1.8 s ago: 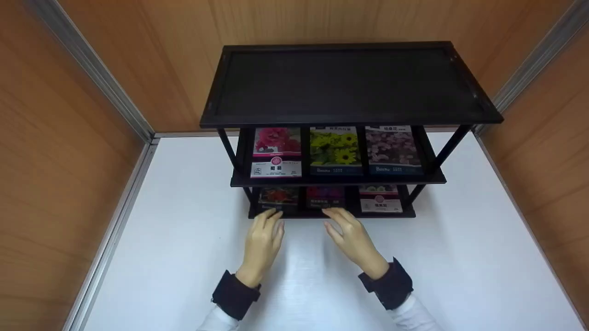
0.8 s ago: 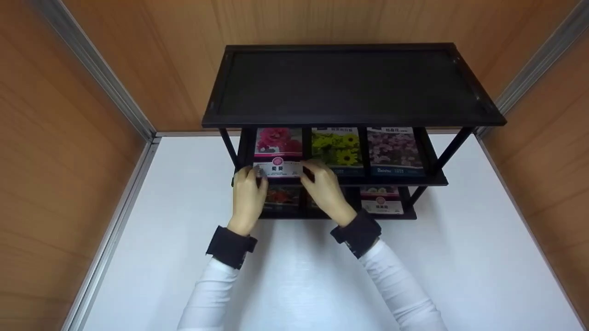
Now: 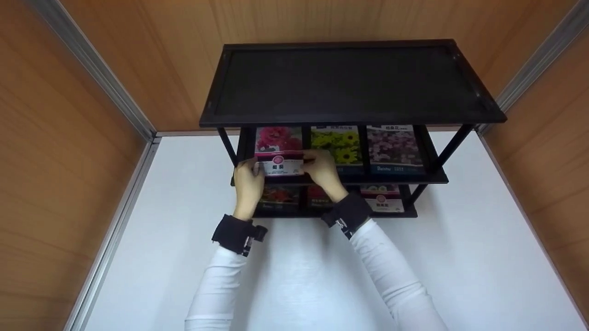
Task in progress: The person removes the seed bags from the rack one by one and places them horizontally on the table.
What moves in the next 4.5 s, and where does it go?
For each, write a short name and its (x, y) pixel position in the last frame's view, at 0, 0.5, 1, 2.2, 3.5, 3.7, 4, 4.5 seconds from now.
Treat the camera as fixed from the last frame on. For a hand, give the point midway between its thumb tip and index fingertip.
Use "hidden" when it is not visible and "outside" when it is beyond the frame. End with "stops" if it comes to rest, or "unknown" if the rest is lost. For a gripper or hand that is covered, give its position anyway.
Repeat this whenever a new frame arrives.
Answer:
pink hollyhock seed bag: (279, 143) (278, 147) (282, 154) (281, 178) (280, 207) (281, 212) (280, 219) (279, 226)
left hand: (255, 162) (249, 167) (253, 176) (251, 200) (248, 229) (249, 233) (249, 241) (247, 248)
right hand: (298, 159) (301, 161) (304, 169) (305, 194) (305, 226) (305, 231) (304, 238) (302, 245)

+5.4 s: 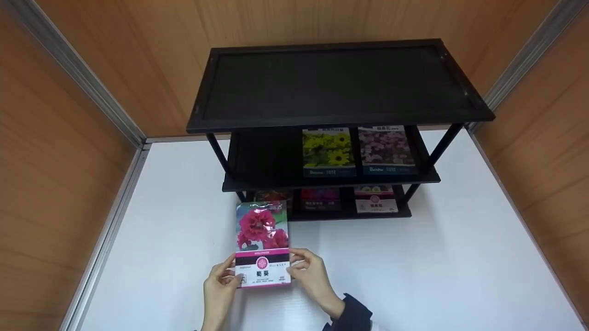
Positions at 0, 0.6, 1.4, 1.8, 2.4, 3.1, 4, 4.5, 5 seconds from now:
pink hollyhock seed bag: (262, 244) (258, 248) (251, 249) (251, 253) (251, 257) stops
left hand: (233, 265) (229, 268) (221, 270) (222, 273) (225, 276) (223, 280) (227, 276) (251, 269) (260, 274)
right hand: (284, 260) (278, 264) (271, 264) (270, 269) (270, 273) (268, 277) (270, 278) (288, 270) (308, 269)

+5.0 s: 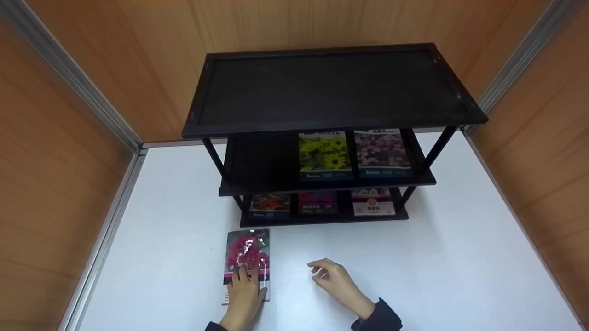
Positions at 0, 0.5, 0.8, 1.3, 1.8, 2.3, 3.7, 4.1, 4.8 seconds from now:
pink hollyhock seed bag: (247, 266) (240, 267) (230, 268) (215, 268) (206, 269) (200, 269) stops
left hand: (258, 278) (250, 280) (240, 281) (224, 282) (215, 283) (208, 283) (236, 252) (249, 241) (280, 209)
right hand: (306, 273) (309, 275) (312, 273) (320, 271) (324, 270) (326, 271) (328, 254) (331, 244) (333, 216)

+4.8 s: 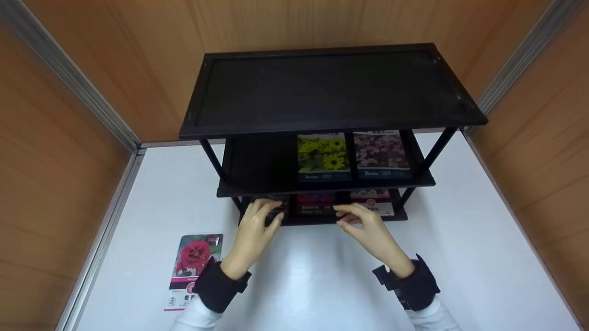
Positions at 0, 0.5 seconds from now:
left hand: (278, 210) (289, 190)
right hand: (332, 217) (339, 192)

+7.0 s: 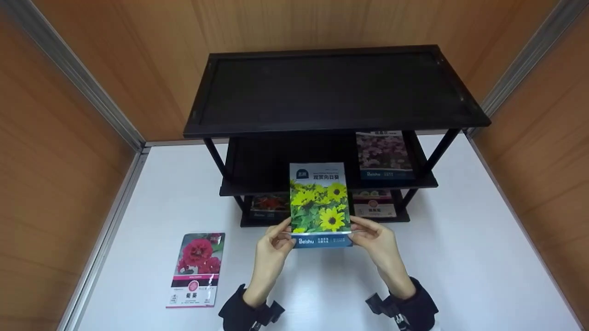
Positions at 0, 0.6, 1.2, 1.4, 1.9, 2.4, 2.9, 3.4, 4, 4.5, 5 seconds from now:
yellow sunflower seed bag: (319, 205) (318, 218) (322, 233) (323, 237) (318, 237) (308, 237) (296, 237) (287, 237) (277, 241) (271, 243) (264, 246)
left hand: (288, 229) (286, 244) (290, 260) (291, 263) (287, 264) (278, 262) (266, 262) (257, 262) (247, 265) (241, 268) (234, 270)
right hand: (347, 227) (347, 241) (350, 257) (351, 261) (344, 261) (333, 257) (320, 255) (311, 255) (300, 258) (293, 261) (285, 265)

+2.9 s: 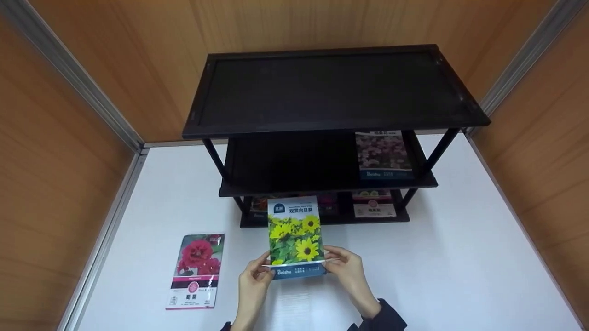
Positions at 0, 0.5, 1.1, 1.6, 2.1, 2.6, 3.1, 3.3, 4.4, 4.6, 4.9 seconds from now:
yellow sunflower seed bag: (295, 237) (287, 238) (277, 241) (270, 244) (263, 247) (258, 253) (253, 259) (252, 261) (245, 264) stops
left hand: (266, 263) (256, 263) (247, 266) (240, 269) (234, 272) (227, 276) (221, 281) (221, 283) (215, 287) stops
right hand: (321, 255) (311, 256) (300, 259) (293, 262) (285, 265) (279, 273) (273, 280) (271, 282) (263, 284) stops

